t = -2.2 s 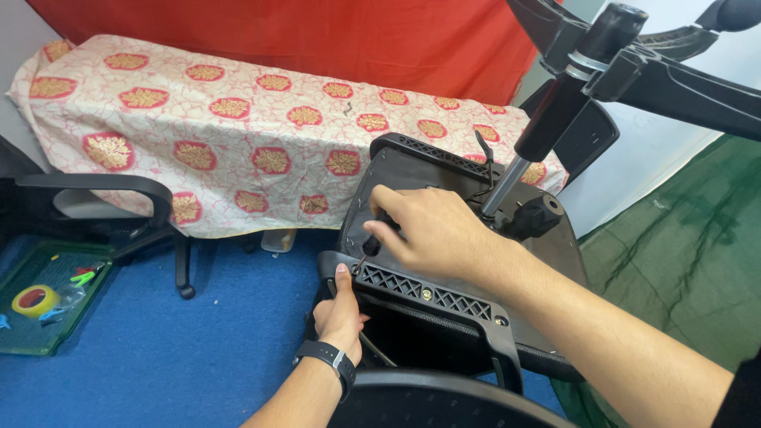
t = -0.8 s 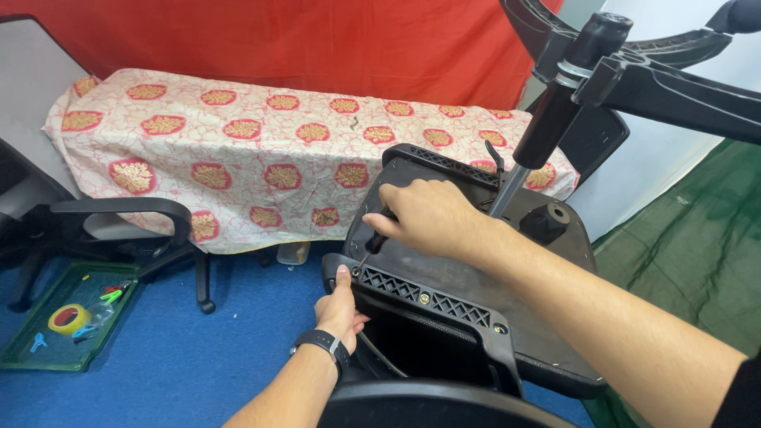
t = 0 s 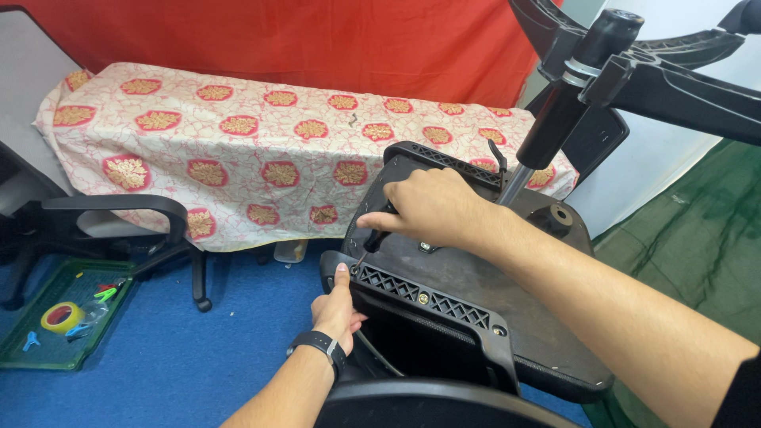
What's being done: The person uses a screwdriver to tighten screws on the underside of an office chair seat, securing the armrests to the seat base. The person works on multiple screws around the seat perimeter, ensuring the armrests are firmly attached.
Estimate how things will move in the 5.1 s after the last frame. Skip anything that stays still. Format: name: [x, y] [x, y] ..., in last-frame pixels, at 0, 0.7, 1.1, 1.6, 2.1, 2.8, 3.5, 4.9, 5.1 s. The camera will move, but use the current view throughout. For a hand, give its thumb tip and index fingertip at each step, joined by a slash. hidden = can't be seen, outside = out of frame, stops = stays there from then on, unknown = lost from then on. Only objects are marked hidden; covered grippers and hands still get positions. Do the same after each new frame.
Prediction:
black-handled screwdriver: [377, 238] [374, 238] [371, 238] [369, 235] [369, 239] [485, 268] [495, 252] [493, 240] [536, 232]
left hand: [342, 266]/[355, 295] [343, 266]/[358, 297] [344, 266]/[359, 299] [345, 264]/[359, 303] [343, 265]/[358, 296] [329, 250]/[334, 286] [375, 265]/[373, 285] [370, 260]/[360, 287] [369, 264]/[331, 268]
right hand: [367, 224]/[407, 212] [372, 218]/[401, 201] [369, 220]/[386, 205] [367, 213]/[371, 198] [369, 225]/[373, 203] [522, 258]/[518, 262] [511, 237]/[508, 232] [511, 222]/[510, 214] [548, 218]/[558, 202]

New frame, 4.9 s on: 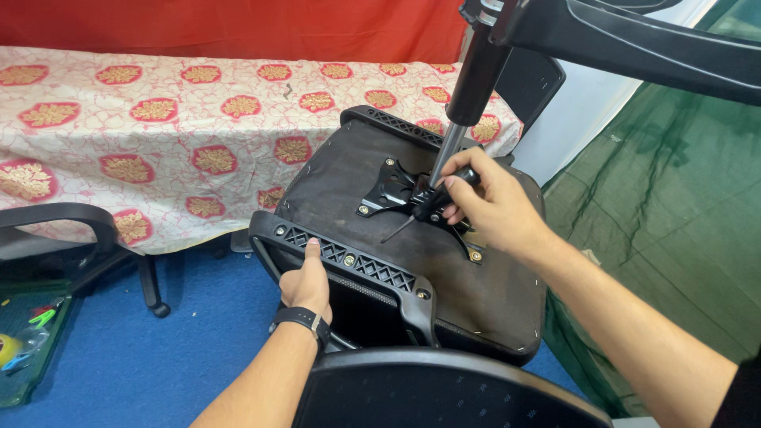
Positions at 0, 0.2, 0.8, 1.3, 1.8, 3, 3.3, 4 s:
black-handled screwdriver: [430, 204] [473, 191] [529, 215] [525, 219] [519, 221] [566, 284] [521, 273] [556, 319]
black office chair: [407, 224] [409, 221] [426, 211] [420, 209] [412, 212] [408, 213] [408, 217] [398, 226]
left hand: [315, 241]/[311, 270] [315, 245]/[274, 254] [395, 249]/[378, 225] [370, 244]/[363, 215] [361, 232]/[356, 216] [456, 294]/[447, 251] [458, 300]/[447, 253] [421, 287]/[424, 251]
right hand: [446, 184]/[445, 176] [482, 175]/[491, 158] [539, 203]/[550, 182] [533, 207]/[549, 192] [524, 211]/[541, 194] [539, 235]/[544, 231] [504, 295]/[514, 261] [482, 303]/[508, 300]

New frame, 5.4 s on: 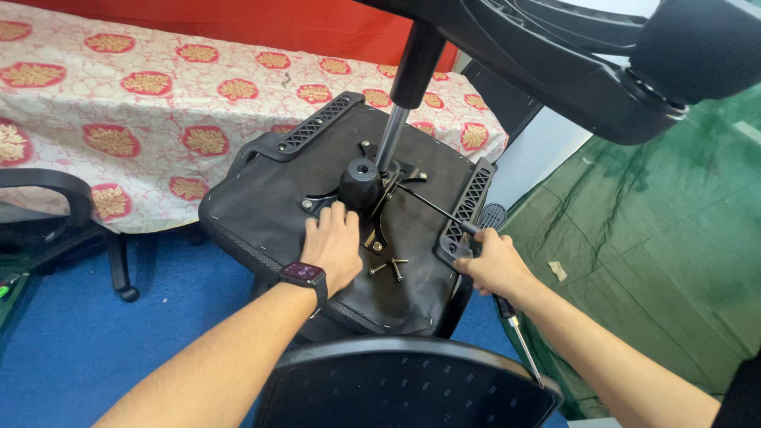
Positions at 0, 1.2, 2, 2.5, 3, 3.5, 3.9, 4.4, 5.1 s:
black-handled screwdriver: [509, 314] [507, 310] [503, 314] [487, 312] [472, 316] [469, 310] [477, 280] [478, 274] [479, 265]
black office chair: [357, 214] [363, 201] [359, 198] [358, 192] [359, 193] [359, 193] [359, 193] [355, 196] [353, 197]
metal screw: [377, 269] [377, 269] [377, 269] [387, 255] [398, 242] [408, 229] [418, 232] [389, 250] [419, 219]
left hand: [346, 250]/[349, 225] [357, 256]/[353, 225] [347, 249]/[337, 226] [329, 229]/[321, 218] [307, 231]/[308, 218] [394, 227]/[394, 228] [371, 248]/[373, 237] [373, 283]/[374, 243] [399, 299]/[373, 246]
right hand: [455, 262]/[477, 241] [455, 266]/[467, 258] [440, 270]/[451, 278] [418, 273]/[422, 280] [405, 271]/[409, 279] [397, 240]/[402, 229] [418, 240]/[419, 237] [395, 254]/[391, 244] [429, 224]/[431, 219]

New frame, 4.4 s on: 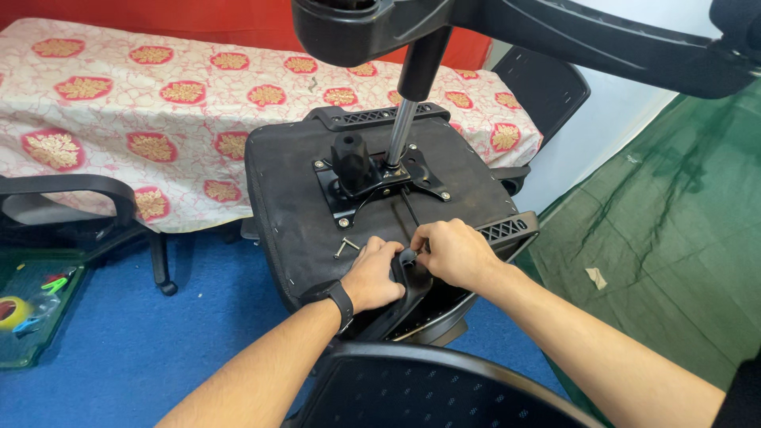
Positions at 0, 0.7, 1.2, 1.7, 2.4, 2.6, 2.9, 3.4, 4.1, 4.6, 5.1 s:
black-handled screwdriver: [509, 281] [510, 272] [534, 279] [538, 281] [532, 290] [531, 290] [523, 289] [529, 295] [514, 296] [514, 291] [531, 278]
black office chair: [380, 200] [379, 201] [373, 201] [377, 190] [370, 191] [372, 192] [371, 192] [366, 186] stops
metal screw: [415, 257] [448, 225] [480, 230] [481, 235] [488, 241] [491, 240] stops
left hand: [399, 288]/[400, 247] [426, 305]/[399, 251] [408, 302]/[391, 254] [376, 294]/[374, 236] [333, 277]/[332, 220] [339, 270]/[328, 222] [351, 281]/[341, 268] [445, 254]/[423, 271] [438, 247]/[420, 265] [442, 248]/[422, 264] [439, 250]/[414, 270]
right hand: [421, 259]/[417, 249] [456, 228]/[459, 223] [484, 232]/[489, 232] [489, 239]/[493, 242] [496, 242]/[494, 249] [498, 240]/[495, 247] [498, 242]/[498, 250] [498, 242]/[499, 252] [489, 244]/[490, 253] [490, 242]/[491, 253] [495, 239]/[496, 235]

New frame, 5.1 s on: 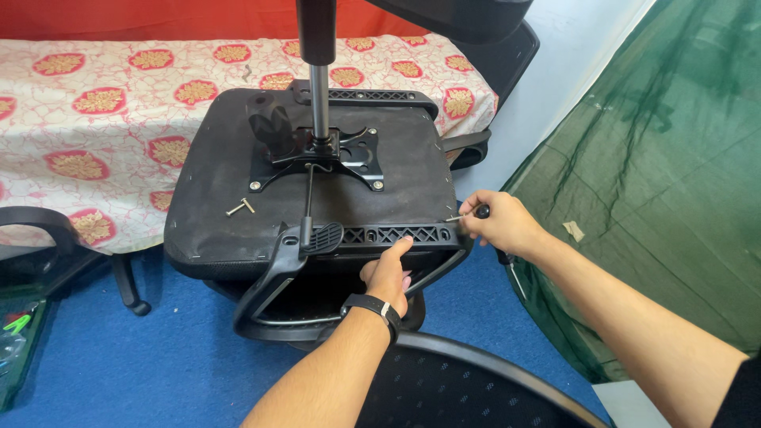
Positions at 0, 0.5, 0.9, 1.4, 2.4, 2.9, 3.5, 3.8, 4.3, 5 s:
black-handled screwdriver: [503, 256] [466, 222] [460, 223] [458, 224] hidden hidden hidden hidden [578, 272] [579, 265]
metal screw: [453, 219] [448, 230] [445, 232] hidden hidden hidden hidden hidden hidden hidden
right hand: [462, 221]/[464, 216] [450, 232]/[449, 222] [447, 237]/[446, 225] [448, 234]/[446, 225] [435, 229]/[458, 229] [444, 234]/[455, 231] [438, 230]/[455, 232] [444, 231]/[453, 224] [445, 228]/[459, 226] [437, 228]/[460, 231]

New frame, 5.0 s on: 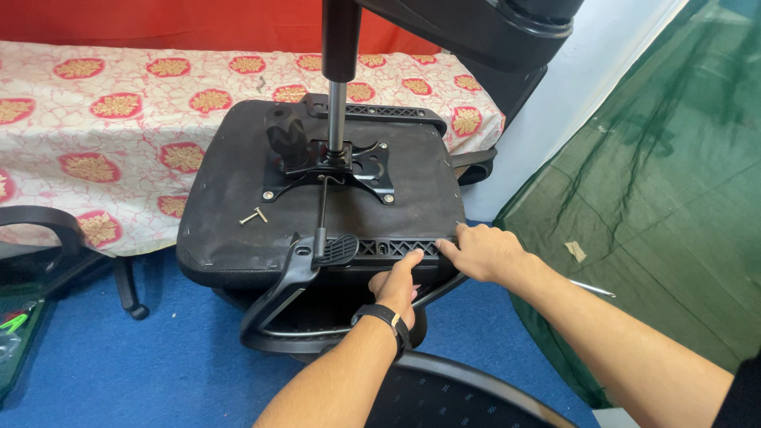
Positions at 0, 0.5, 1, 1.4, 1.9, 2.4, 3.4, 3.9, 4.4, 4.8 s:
black-handled screwdriver: [585, 287] [593, 290] [596, 292] [598, 291] [554, 236] [506, 176] [482, 192] [480, 196] stops
right hand: [444, 243]/[467, 247] [453, 246]/[468, 240] [454, 246]/[466, 240] [452, 245]/[465, 240] [446, 240]/[465, 243] [496, 164]/[506, 130] [468, 174]/[484, 146] [473, 174]/[483, 150] [477, 171]/[491, 163] [471, 165]/[485, 156]

